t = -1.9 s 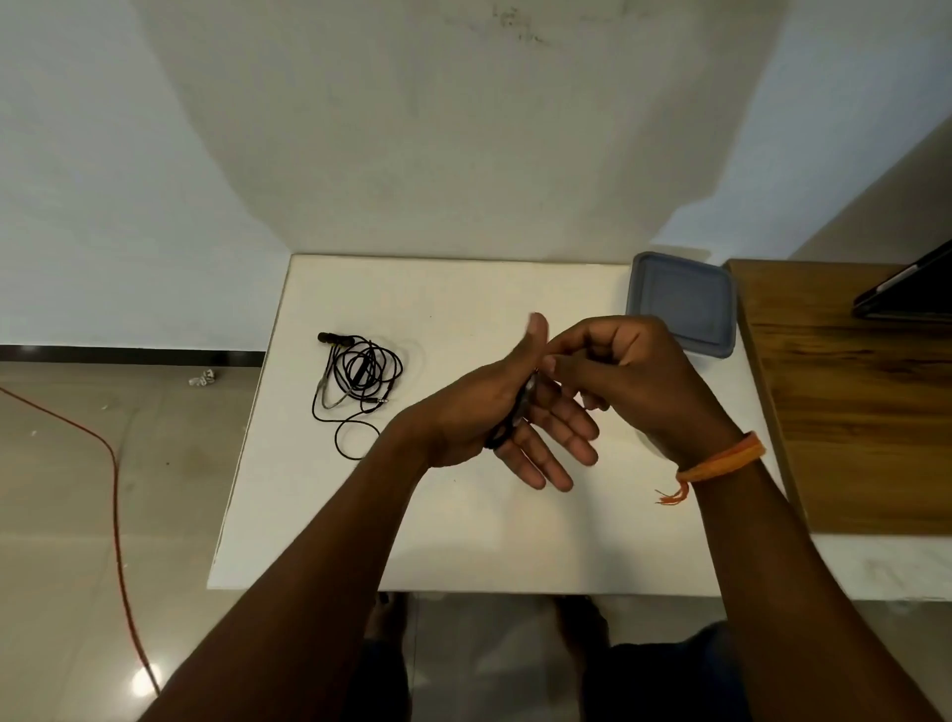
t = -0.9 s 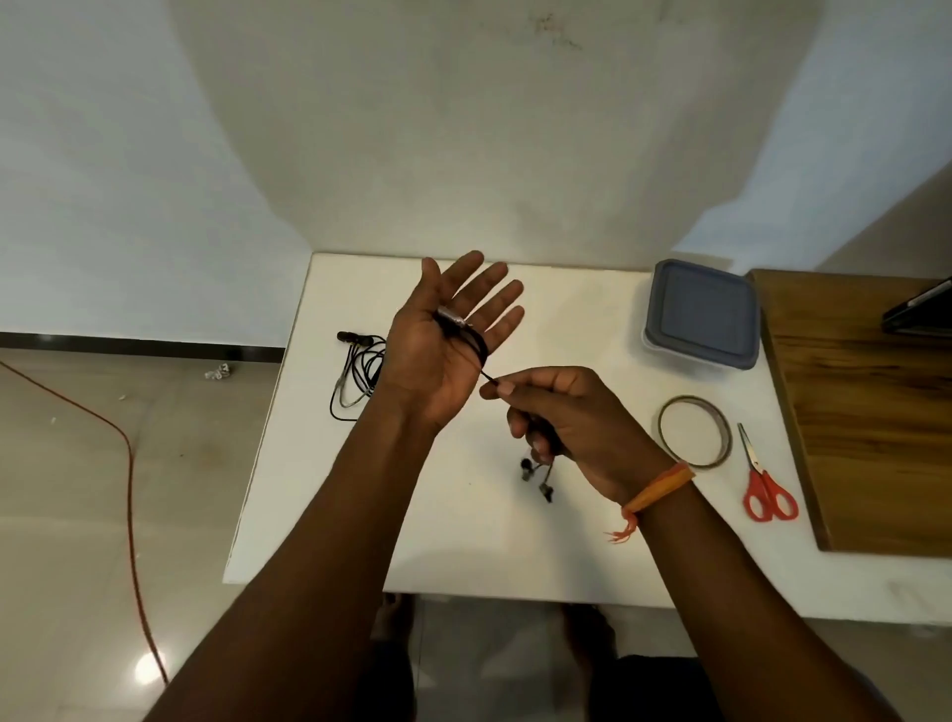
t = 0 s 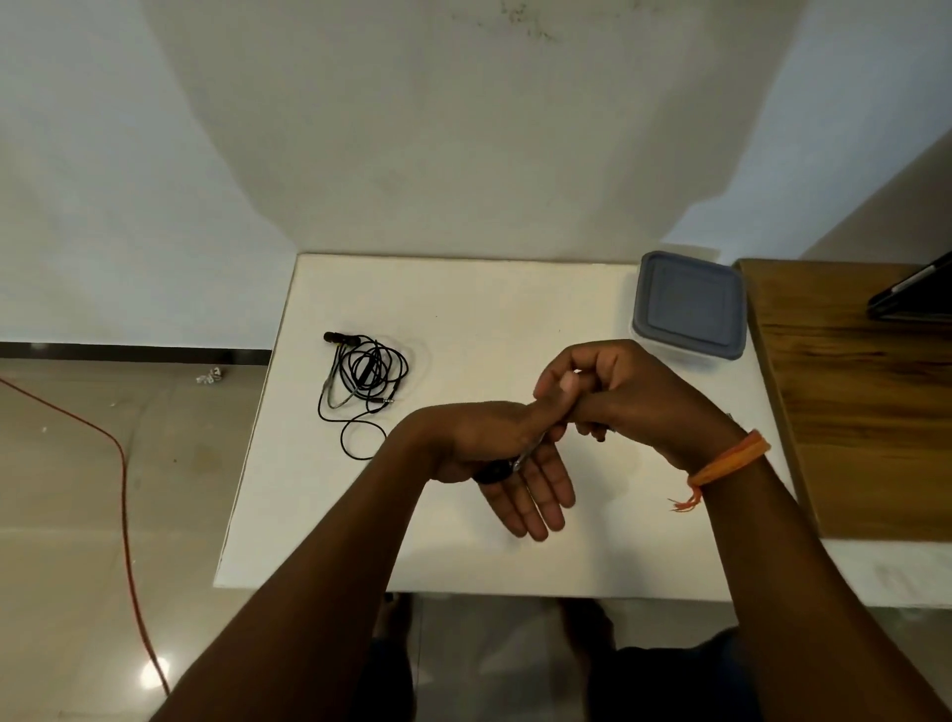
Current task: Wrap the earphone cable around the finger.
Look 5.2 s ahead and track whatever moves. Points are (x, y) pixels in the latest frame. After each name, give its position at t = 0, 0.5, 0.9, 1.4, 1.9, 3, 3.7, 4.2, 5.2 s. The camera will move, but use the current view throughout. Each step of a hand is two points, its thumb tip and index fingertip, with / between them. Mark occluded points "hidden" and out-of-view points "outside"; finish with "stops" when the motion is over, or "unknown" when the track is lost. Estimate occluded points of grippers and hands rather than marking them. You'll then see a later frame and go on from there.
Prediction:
black and grey wired earphones: (507, 466) (516, 428) (492, 382) (490, 382) (474, 383) (491, 357) (523, 333) (516, 334) (523, 327)
left hand: (579, 381)/(565, 508) (568, 349)/(609, 457) (515, 297)/(588, 374) (514, 298)/(580, 373) (519, 311)/(523, 367) (466, 299)/(491, 344) (518, 312)/(543, 334) (515, 328)/(528, 330) (538, 337)/(558, 350)
right hand: (553, 401)/(539, 394) (539, 346)/(529, 354) (527, 352)/(510, 368) (537, 373)/(515, 377) (523, 368)/(505, 367) (498, 359)/(480, 359) (515, 358)/(510, 348) (530, 349)/(515, 344) (547, 346)/(537, 311)

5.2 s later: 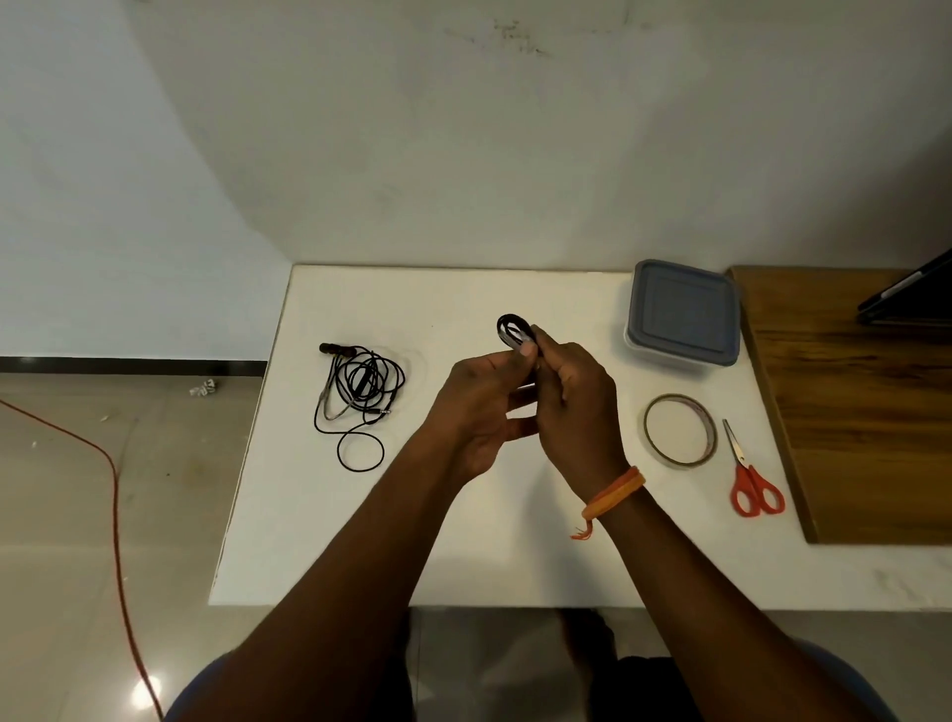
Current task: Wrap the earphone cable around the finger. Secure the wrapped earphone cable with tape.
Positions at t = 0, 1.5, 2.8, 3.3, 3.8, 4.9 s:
black and grey wired earphones: (519, 338) (505, 357) (552, 421) (558, 378) (529, 352) (515, 335)
roll of clear tape: (680, 430) (680, 430) (680, 430) (678, 429) (617, 382) (583, 377)
left hand: (534, 347)/(554, 360) (516, 343)/(529, 360) (579, 398)/(578, 433) (555, 380)/(562, 402) (565, 391)/(538, 383) (566, 396)/(529, 361)
right hand: (543, 356)/(533, 321) (554, 337)/(541, 319) (582, 398)/(575, 368) (656, 478)/(663, 453) (600, 423)/(609, 410) (570, 414)/(578, 401)

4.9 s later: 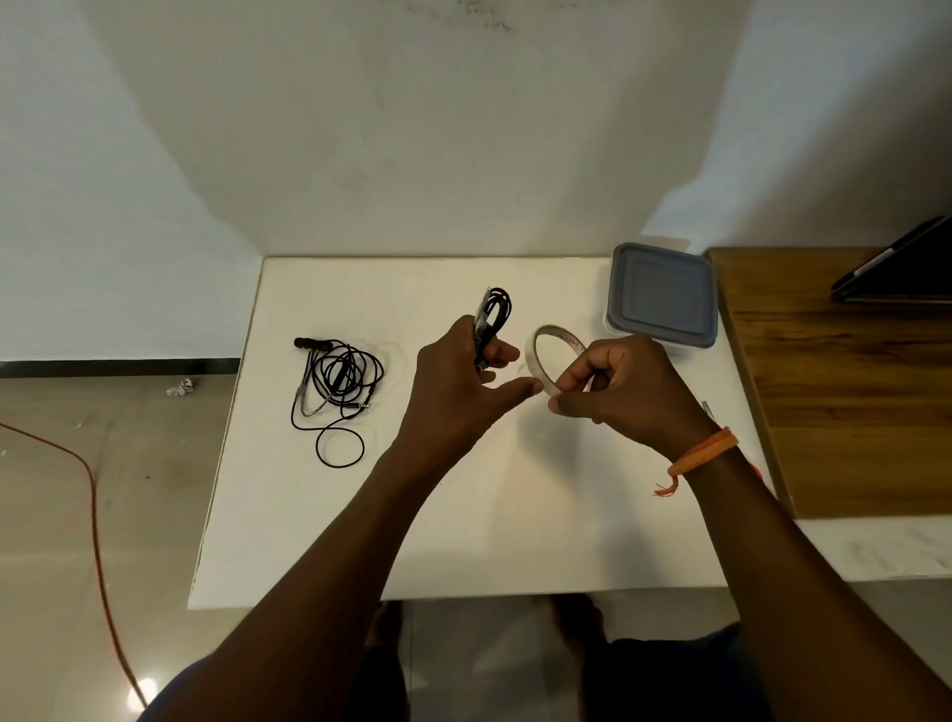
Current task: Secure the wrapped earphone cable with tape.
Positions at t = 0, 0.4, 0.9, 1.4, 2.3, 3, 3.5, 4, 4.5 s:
black and grey wired earphones: (489, 322) (487, 328) (518, 335) (442, 323) (447, 320) (427, 326) (445, 331) (446, 340) (450, 343)
roll of clear tape: (558, 362) (554, 364) (578, 387) (543, 392) (585, 367) (573, 390) (591, 398) (563, 408) (563, 408)
red-handled scissors: (720, 442) (720, 442) (720, 442) (720, 442) (720, 442) (720, 442) (720, 442) (734, 475) (707, 459)
left hand: (542, 382)/(505, 348) (503, 363)/(485, 365) (515, 369)/(503, 374) (482, 375)/(446, 355) (487, 370)/(452, 351) (450, 370)/(427, 355) (454, 377)/(440, 366) (442, 373)/(436, 372) (443, 373)/(439, 372)
right hand: (548, 399)/(555, 386) (545, 400)/(554, 388) (549, 381)/(568, 393) (545, 393)/(553, 403) (564, 363)/(573, 374) (547, 409)/(566, 425) (557, 418)/(580, 393) (713, 470)/(743, 467) (689, 444)/(731, 455)

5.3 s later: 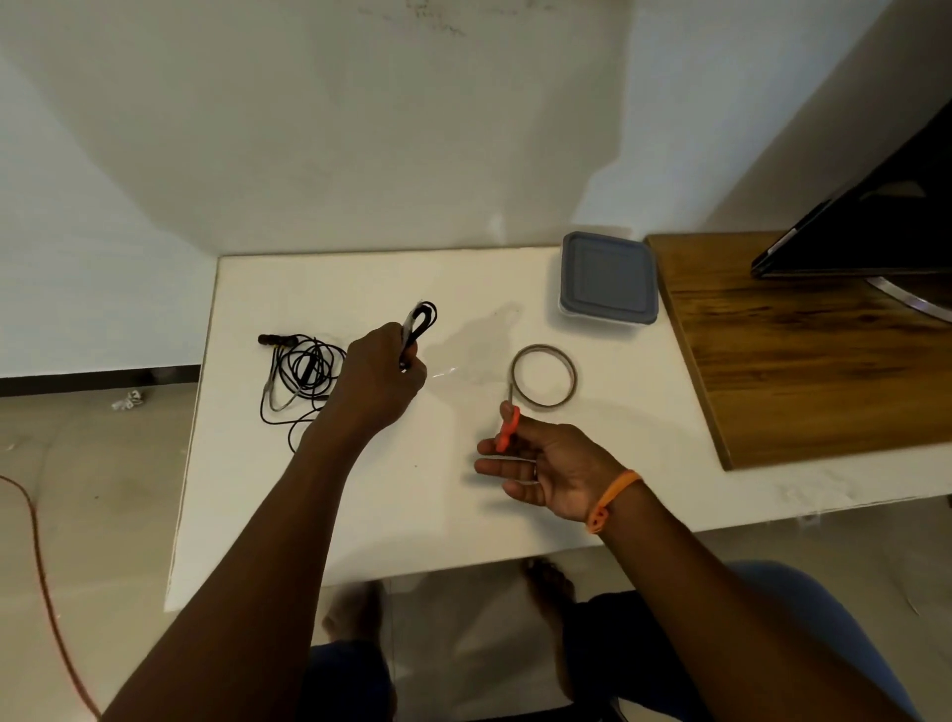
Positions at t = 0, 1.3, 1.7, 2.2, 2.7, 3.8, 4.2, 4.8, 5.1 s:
black and grey wired earphones: (416, 330) (406, 318) (395, 322) (377, 310) (382, 308) (403, 309) (429, 312) stops
roll of clear tape: (543, 377) (543, 377) (543, 377) (543, 377) (543, 377) (594, 366) (599, 359) stops
red-handled scissors: (509, 423) (466, 408) (462, 408) (462, 427) (482, 453) (524, 431) stops
left hand: (413, 357)/(407, 358) (440, 362)/(410, 348) (433, 367)/(402, 352) (418, 352)/(387, 340) (416, 351)/(389, 339) (431, 358)/(403, 343) (447, 360)/(427, 347) (459, 367)/(427, 344) (460, 359)/(425, 340)
right hand: (499, 408)/(483, 441) (482, 388)/(461, 437) (471, 391)/(462, 430) (452, 428)/(456, 459) (472, 483)/(516, 475) (589, 399)/(594, 397) (562, 358)/(565, 339) (482, 365)/(471, 360) (481, 352)/(473, 354)

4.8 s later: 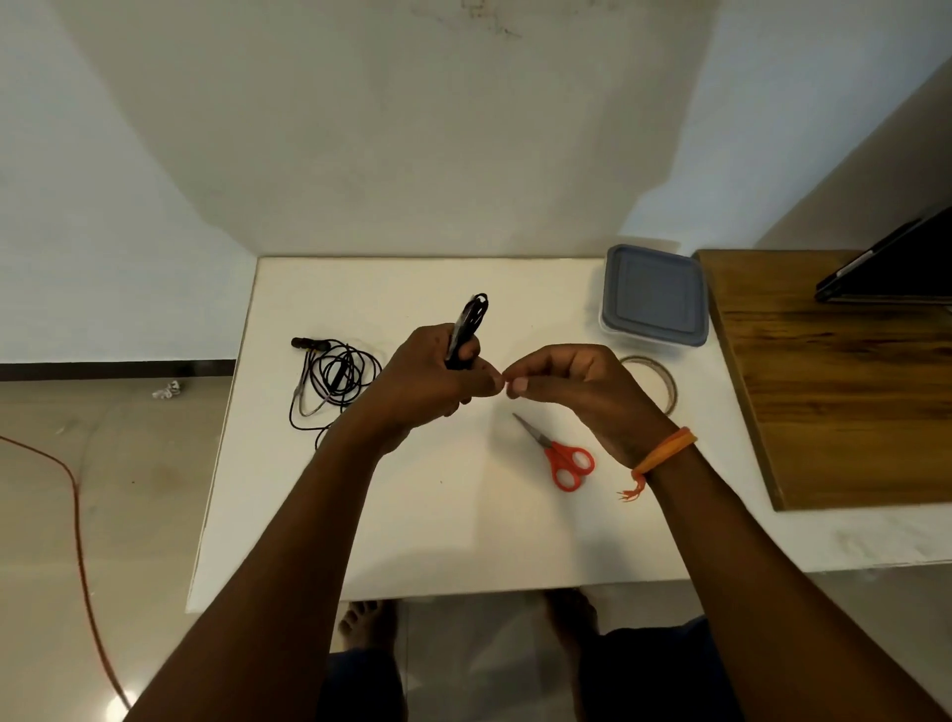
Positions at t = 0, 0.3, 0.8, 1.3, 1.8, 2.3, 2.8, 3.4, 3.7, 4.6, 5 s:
black and grey wired earphones: (466, 329) (461, 324) (491, 343) (510, 318) (522, 323) (516, 321) (521, 316) (520, 311) (500, 307) (530, 362) (529, 355)
left hand: (496, 385)/(464, 359) (496, 376)/(462, 355) (489, 340)/(501, 362) (502, 326)/(514, 353) (511, 340)/(520, 358) (519, 316)/(543, 351) (510, 305)/(536, 354) (506, 313)/(517, 357) (483, 306)/(511, 343) (525, 352)/(531, 385) (520, 346)/(539, 370)
right hand: (520, 383)/(508, 377) (519, 370)/(510, 371) (535, 336)/(519, 336) (521, 334)/(516, 334) (524, 338)/(517, 341) (523, 328)/(521, 330) (538, 317)/(524, 319) (528, 324)/(519, 329) (518, 322)/(504, 325) (532, 381)/(509, 325) (532, 354)/(523, 327)

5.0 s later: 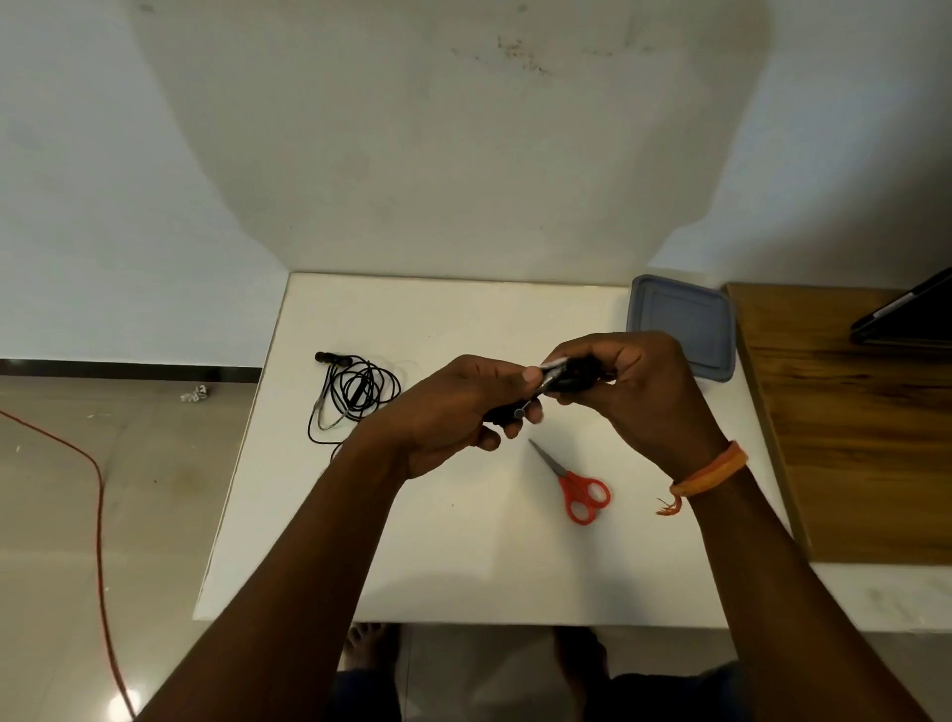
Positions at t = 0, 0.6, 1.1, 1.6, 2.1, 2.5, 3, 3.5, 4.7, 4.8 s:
black and grey wired earphones: (547, 384) (544, 374) (564, 402) (556, 398) (567, 420) (566, 426) (528, 382) (507, 361) (542, 378) (554, 397)
left hand: (539, 374)/(557, 399) (530, 366)/(541, 401) (551, 397)/(563, 432) (540, 393)/(540, 417) (540, 412)/(536, 439) (540, 414)/(538, 441) (512, 379)/(524, 409) (505, 370)/(514, 389) (527, 385)/(528, 409) (534, 400)/(524, 425)
right hand: (551, 383)/(543, 355) (551, 379)/(545, 327) (570, 373)/(552, 334) (592, 340)/(567, 375) (565, 379)/(563, 372) (578, 399)/(576, 377) (600, 356)/(596, 340) (524, 373)/(526, 359) (586, 335)/(571, 356) (573, 355)/(570, 369)

